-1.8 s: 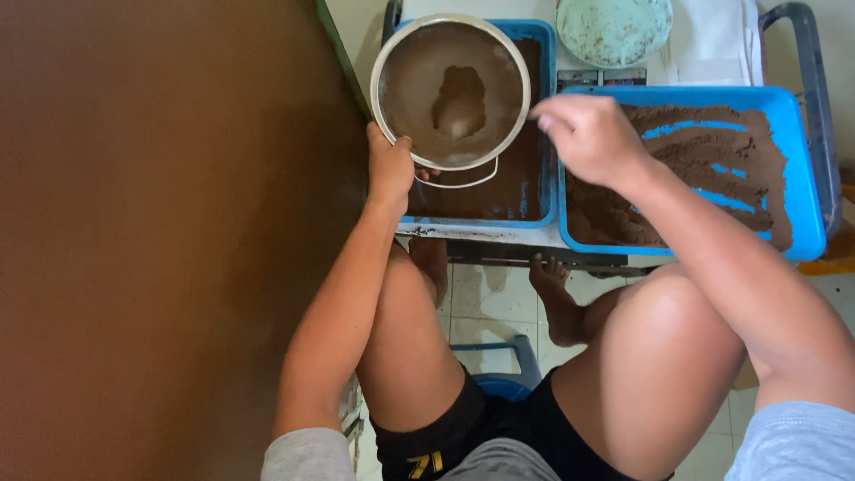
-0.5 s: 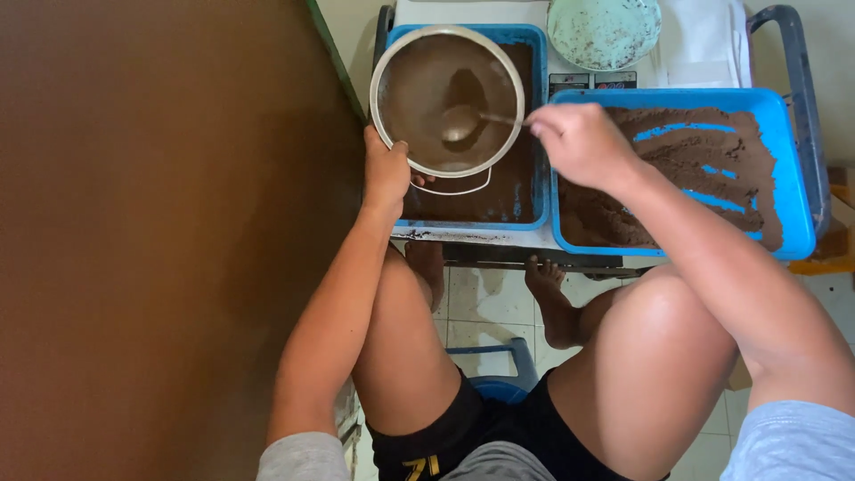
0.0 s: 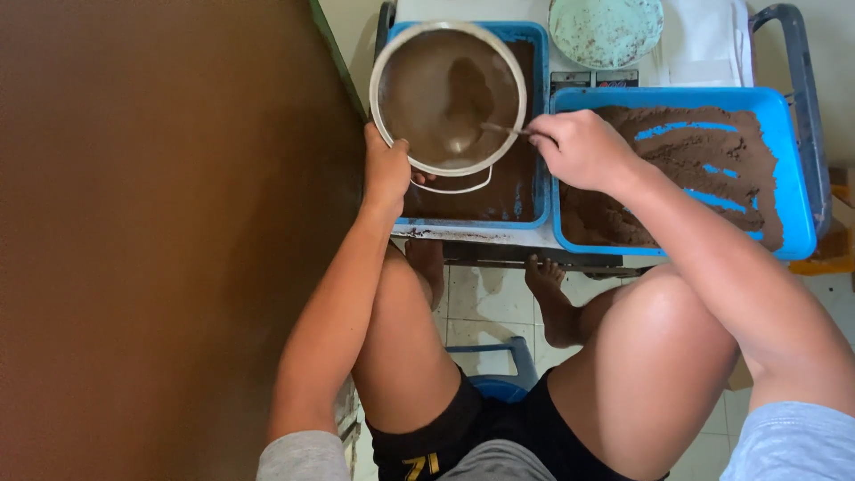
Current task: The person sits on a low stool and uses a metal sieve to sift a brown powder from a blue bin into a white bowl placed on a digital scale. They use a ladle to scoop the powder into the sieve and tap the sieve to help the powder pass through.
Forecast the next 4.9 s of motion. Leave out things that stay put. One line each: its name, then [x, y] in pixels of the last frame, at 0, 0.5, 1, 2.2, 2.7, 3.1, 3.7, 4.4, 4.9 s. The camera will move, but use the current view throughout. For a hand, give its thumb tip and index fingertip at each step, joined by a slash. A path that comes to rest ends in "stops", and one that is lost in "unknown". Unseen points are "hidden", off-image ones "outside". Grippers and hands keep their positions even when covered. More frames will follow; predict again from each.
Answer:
round metal sieve: [448, 99] [448, 98] [450, 100] [464, 109] [463, 114] [464, 118] [456, 109] [455, 115] [477, 139]
metal ladle: [502, 130] [505, 127] [510, 101] [539, 71] [529, 110] [526, 102] [520, 87] [524, 109] [515, 94]
left hand: [402, 144]/[394, 125] [402, 145]/[395, 128] [402, 146]/[396, 128] [408, 148]/[410, 132] [407, 150]/[411, 135] [402, 149]/[409, 133] [397, 144]/[401, 127] [393, 145]/[401, 130] [411, 151]/[419, 141]
right hand: [538, 132]/[530, 139] [543, 124]/[534, 133] [547, 115]/[537, 121] [567, 87]/[565, 95] [549, 106]/[560, 125] [552, 101]/[557, 108] [562, 98]/[547, 97] [571, 98]/[555, 112] [552, 107]/[534, 109]

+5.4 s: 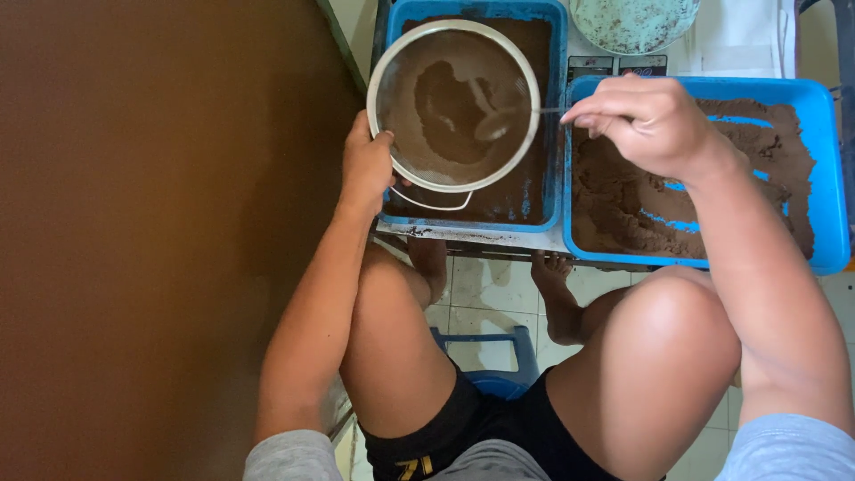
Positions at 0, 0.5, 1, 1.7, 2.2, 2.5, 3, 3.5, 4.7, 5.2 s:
round metal sieve: [453, 106] [486, 154] [472, 118] [442, 96] [452, 98] [456, 101] [458, 104] [464, 101] [463, 95] [467, 102]
metal ladle: [540, 111] [526, 106] [522, 112] [541, 95] [527, 81] [529, 79] [519, 131] [522, 89] [531, 95] [518, 125]
left hand: [385, 134]/[394, 119] [415, 149]/[427, 141] [402, 139]/[410, 124] [376, 131]/[386, 115] [386, 135]/[396, 119] [389, 137]/[399, 123] [402, 133]/[401, 116] [407, 135]/[404, 117] stops
right hand: [593, 112]/[573, 120] [562, 121]/[549, 124] [557, 126]/[545, 123] [596, 102]/[579, 107] [572, 108]/[556, 106] [562, 109]/[549, 104] [527, 132]/[525, 132] [547, 100]/[534, 96] [569, 92]/[553, 98] [547, 118]/[532, 128]

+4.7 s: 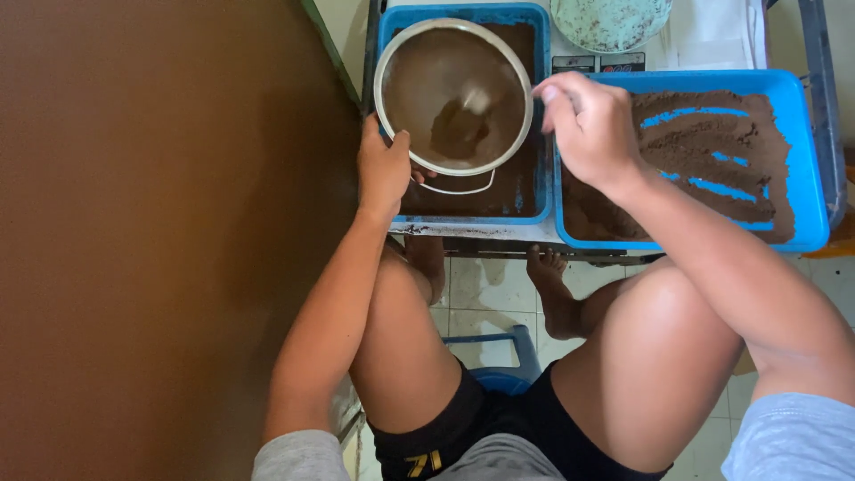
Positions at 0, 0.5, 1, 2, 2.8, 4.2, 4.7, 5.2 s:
round metal sieve: [453, 96] [457, 103] [464, 99] [459, 100] [456, 89] [432, 28] [691, 115] [728, 162]
metal ladle: [517, 92] [507, 122] [526, 88] [508, 125] [534, 79] hidden hidden [754, 93]
left hand: [400, 136]/[398, 112] [404, 133]/[395, 116] [409, 135]/[411, 122] [407, 132]/[406, 120] [403, 132]/[402, 113] [387, 56]/[395, 37] [628, 144]/[619, 138] [686, 187]/[653, 176]
right hand: [553, 88]/[538, 94] [534, 114]/[520, 124] [554, 87]/[541, 89] [537, 114]/[527, 129] [558, 91]/[541, 100] unknown

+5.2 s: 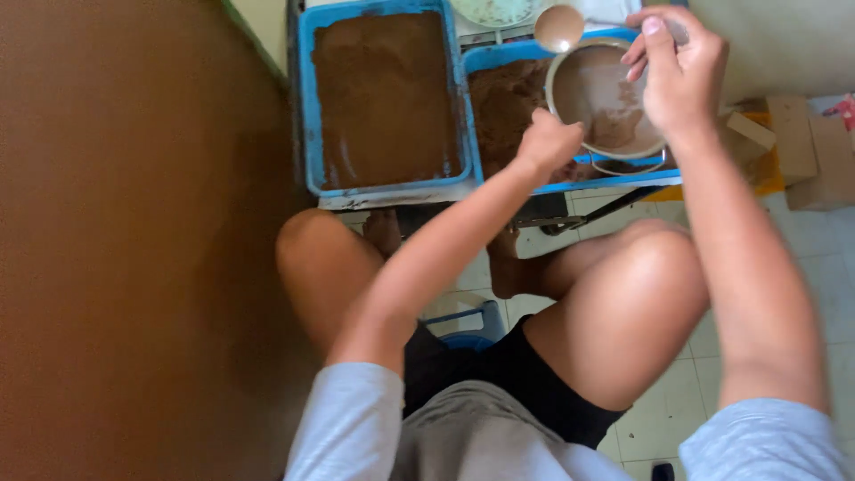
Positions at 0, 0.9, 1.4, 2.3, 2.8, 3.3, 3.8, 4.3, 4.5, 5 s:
round metal sieve: [609, 99] [601, 72] stops
metal ladle: [604, 31] [424, 5] [411, 58] outside outside [452, 22] [389, 88] [450, 19] outside outside
left hand: [576, 124]/[555, 123] [338, 66]/[324, 58] [320, 69]/[316, 42] [383, 26]/[352, 7] [375, 29]/[346, 13] [324, 34]/[303, 28] [312, 37]/[296, 36] [348, 23]/[343, 15] [380, 22]/[370, 8] [363, 21]/[343, 17]
right hand: [654, 18]/[629, 24] [429, 8]/[429, 29] [438, 37]/[426, 47] outside outside [449, 64]/[451, 71] [399, 61]/[393, 76] outside/[478, 9] outside outside

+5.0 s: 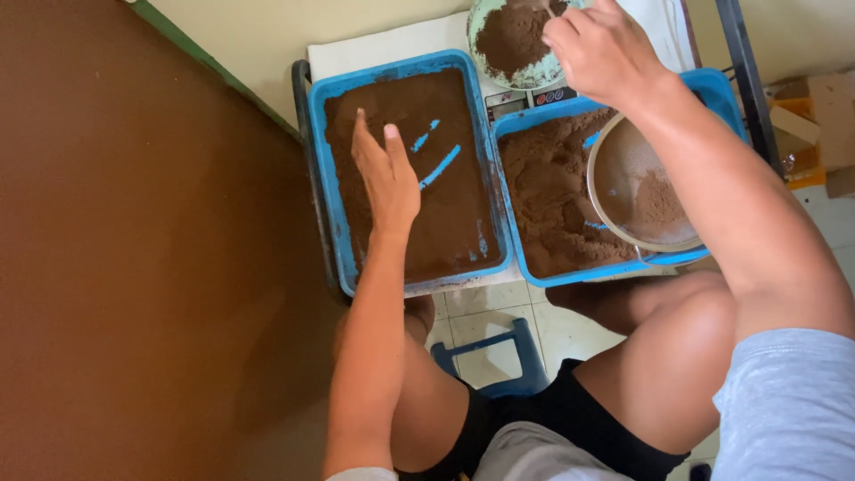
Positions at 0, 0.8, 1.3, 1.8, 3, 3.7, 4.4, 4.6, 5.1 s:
metal ladle: [549, 12] [424, 112] [426, 114] [441, 119] [585, 42] [615, 26] [612, 27] [612, 27] [601, 35]
left hand: [388, 130]/[360, 112] [290, 158]/[291, 151] [309, 147]/[300, 146] [376, 153]/[343, 144] [572, 324]/[560, 285] [590, 147]/[549, 115] [549, 218]/[522, 186] [497, 196]/[482, 183] [477, 186]/[462, 172]
right hand: [551, 37]/[555, 38] [435, 133]/[438, 152] [433, 142]/[440, 148] [452, 154]/[447, 154] [654, 34]/[636, 50] [699, 20]/[674, 39] [706, 24]/[685, 41] [708, 23]/[687, 40] [697, 29]/[672, 48]

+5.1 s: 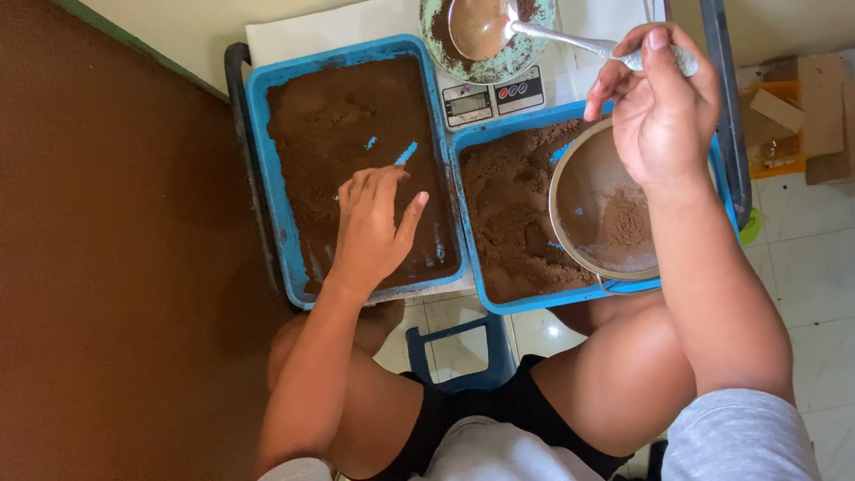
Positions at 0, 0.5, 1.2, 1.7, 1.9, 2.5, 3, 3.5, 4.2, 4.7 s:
metal ladle: [550, 35] [557, 33] [562, 31] [586, 5] outside [615, 2] [629, 7] [645, 5] [681, 43] [657, 24]
shallow pale green bowl: [486, 24] [486, 24] [486, 24] [486, 24] [486, 24] [484, 21] [480, 15] [473, 15] [371, 154] [351, 110]
left hand: [421, 198]/[408, 179] [420, 200]/[405, 182] [422, 202]/[407, 183] [422, 203]/[407, 184] [418, 200]/[404, 179] [458, 87]/[439, 84] [445, 76]/[424, 61] [428, 60]/[427, 62] [294, 177]/[330, 152] [278, 137]/[271, 113]
right hand: [653, 36]/[628, 54] [648, 35]/[621, 55] [654, 36]/[627, 54] [646, 19]/[617, 31] [612, 18]/[590, 15] [660, 28]/[632, 27] [681, 39]/[650, 34] [702, 33]/[670, 28] [692, 34]/[669, 27] [690, 36]/[665, 34]

